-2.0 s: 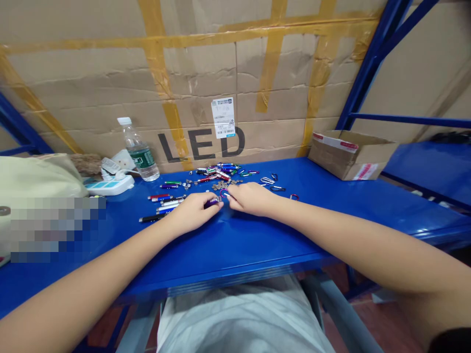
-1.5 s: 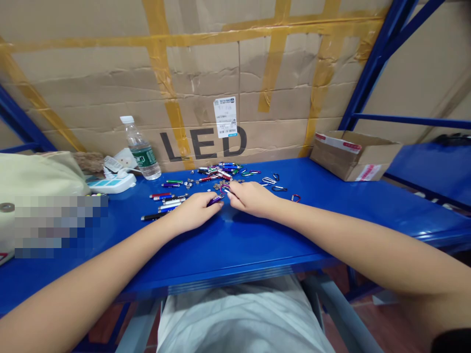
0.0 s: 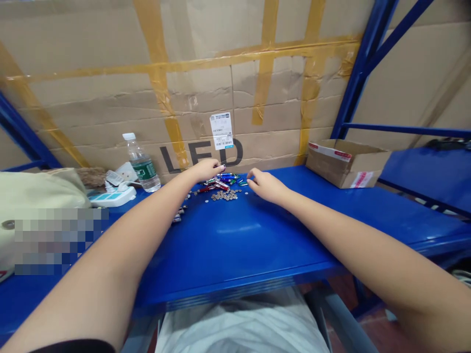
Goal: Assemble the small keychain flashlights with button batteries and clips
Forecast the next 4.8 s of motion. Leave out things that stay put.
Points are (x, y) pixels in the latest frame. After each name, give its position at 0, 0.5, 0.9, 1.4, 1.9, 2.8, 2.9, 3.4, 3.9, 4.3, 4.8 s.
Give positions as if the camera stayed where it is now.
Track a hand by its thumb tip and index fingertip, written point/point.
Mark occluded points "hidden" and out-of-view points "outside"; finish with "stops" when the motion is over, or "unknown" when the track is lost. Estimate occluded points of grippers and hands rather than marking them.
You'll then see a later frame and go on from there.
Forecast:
black keychain flashlight: hidden (167, 210) (176, 209) (207, 207) (214, 213) stops
left hand: (225, 169)/(218, 174) (178, 190)/(176, 191) (173, 212)/(173, 213) (205, 211)/(207, 207) (213, 219)/(216, 213) (211, 217)/(213, 213) (210, 217)/(213, 212) (210, 218)/(213, 212) (211, 219)/(215, 216) (211, 219)/(215, 216) (209, 216)/(213, 213)
right hand: (248, 181)/(247, 180) (247, 190)/(245, 190) (240, 197)/(238, 196) (238, 197)/(236, 199) (229, 200)/(229, 202) (233, 200)/(231, 199) (236, 201)/(234, 200) (232, 200)/(234, 202) (220, 211)/(219, 211) (221, 213)/(221, 214) (230, 199)/(225, 198)

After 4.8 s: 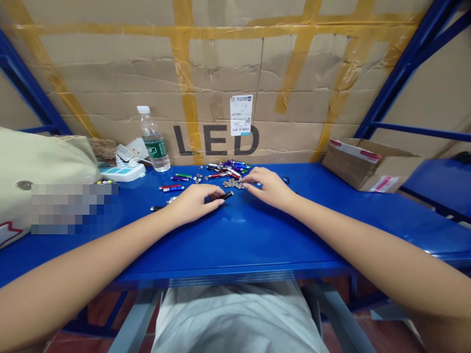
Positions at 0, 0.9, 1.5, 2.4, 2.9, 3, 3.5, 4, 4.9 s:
black keychain flashlight: (226, 196) (226, 197) (225, 195) (224, 196) (224, 196) (219, 189) (184, 161) (190, 172) (227, 200)
silver button battery: (218, 186) (218, 186) (218, 186) (218, 186) (218, 186) (218, 186) (218, 186) (211, 194) (238, 200)
left hand: (224, 201)/(226, 198) (223, 203)/(227, 200) (223, 200)/(226, 196) (222, 201)/(224, 198) (221, 200)/(223, 197) (216, 192)/(217, 189) (187, 168)/(185, 163) (194, 179)/(193, 174) (223, 204)/(229, 201)
right hand: (245, 186)/(240, 184) (237, 191)/(235, 194) (249, 184)/(243, 182) (261, 184)/(261, 187) (259, 185)/(257, 186) (259, 185)/(257, 187) (224, 192)/(223, 192) (218, 196)/(212, 199) (239, 202)/(237, 195)

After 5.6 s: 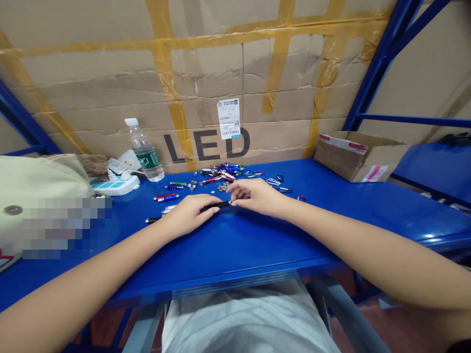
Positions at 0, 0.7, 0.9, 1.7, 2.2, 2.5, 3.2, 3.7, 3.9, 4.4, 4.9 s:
black keychain flashlight: (222, 204) (225, 206) (225, 204) (222, 202) (222, 202) (218, 200) (218, 203) (219, 201) (219, 199) (210, 193) (219, 210)
dark carabiner clip: hidden hidden hidden hidden hidden (284, 191) (284, 191) (284, 191) (284, 191) (281, 186) (236, 218)
silver flashlight end cap: hidden hidden hidden (231, 199) (230, 205) (229, 200) (230, 200) (228, 200) (228, 199) (220, 191) (226, 211)
left hand: (219, 209)/(225, 204) (219, 211)/(224, 205) (218, 209)/(224, 203) (218, 206)/(224, 204) (214, 203)/(218, 201) (219, 204)/(220, 199) (220, 206)/(219, 204) (216, 206)/(217, 201) (215, 202)/(216, 198) (211, 198)/(212, 193) (224, 212)/(227, 212)
right hand: (235, 203)/(226, 195) (235, 206)/(231, 207) (234, 207)/(231, 203) (231, 202)/(233, 202) (225, 201)/(231, 207) (228, 201)/(234, 206) (229, 201)/(234, 202) (226, 197)/(232, 210) (225, 194)/(230, 208) (283, 191)/(283, 193) (240, 214)/(238, 215)

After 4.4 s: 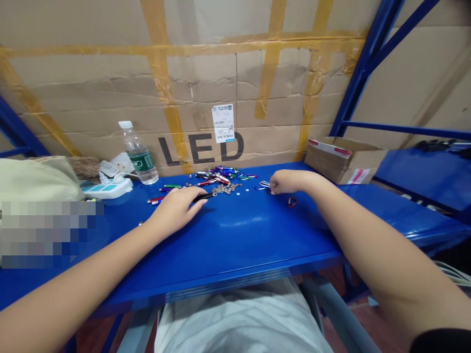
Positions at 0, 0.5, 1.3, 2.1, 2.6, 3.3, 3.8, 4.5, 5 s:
black keychain flashlight: (205, 196) (213, 212) (211, 201) (217, 201) (214, 201) (216, 203) (208, 193) hidden hidden
dark carabiner clip: (272, 189) (230, 219) (220, 202) (228, 197) (229, 197) (227, 198) (222, 195) hidden hidden
silver flashlight end cap: (214, 194) (220, 213) (216, 200) (223, 199) (220, 199) (222, 200) (216, 192) hidden hidden
left hand: (205, 201)/(206, 196) (218, 214)/(221, 214) (219, 204)/(209, 211) (218, 205)/(214, 207) (217, 204)/(212, 206) (217, 206)/(213, 206) (214, 192)/(211, 196) (190, 174)/(190, 175) (171, 190)/(172, 189)
right hand: (275, 193)/(275, 195) (233, 216)/(231, 217) (223, 208)/(227, 204) (228, 201)/(229, 199) (228, 200)/(231, 199) (228, 199)/(228, 205) (228, 192)/(231, 196) (243, 191)/(239, 191) (241, 195)/(234, 195)

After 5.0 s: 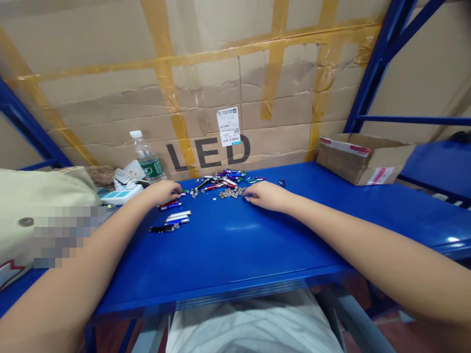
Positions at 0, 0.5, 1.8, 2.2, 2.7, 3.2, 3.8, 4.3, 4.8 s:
blue keychain flashlight: (177, 195) (219, 198) (229, 207) (228, 208) (227, 205) (226, 203) (221, 202) (222, 203) (224, 205)
silver button battery: hidden hidden hidden hidden (233, 198) (235, 207) (240, 206) (238, 200) (231, 201)
left hand: (179, 195)/(180, 194) (219, 204)/(219, 202) (230, 210)/(231, 208) (229, 210)/(231, 208) (228, 208)/(230, 206) (227, 207)/(227, 205) (223, 205)/(223, 204) (224, 207)/(225, 204) (227, 208)/(228, 205)
right hand: (248, 199)/(241, 199) (249, 199)/(246, 200) (241, 193)/(236, 194) (239, 201)/(234, 197) (236, 197)/(236, 198) (236, 195)/(235, 197) (243, 207)/(239, 207) (243, 203)/(238, 202) (234, 204)/(229, 200)

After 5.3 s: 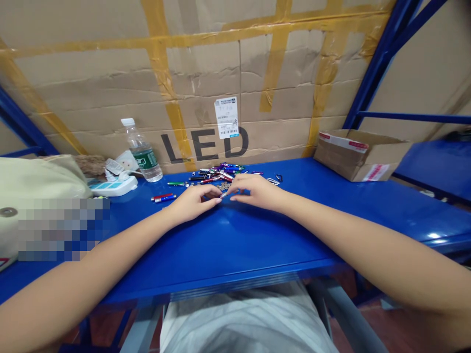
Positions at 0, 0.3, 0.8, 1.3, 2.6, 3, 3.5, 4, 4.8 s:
right hand: (232, 198)/(227, 196) (233, 199)/(227, 198) (232, 197)/(227, 199) (240, 188)/(237, 188) (228, 193)/(225, 192) (232, 191)/(225, 186) (237, 192)/(234, 192) (235, 200)/(230, 202) (240, 200)/(239, 201)

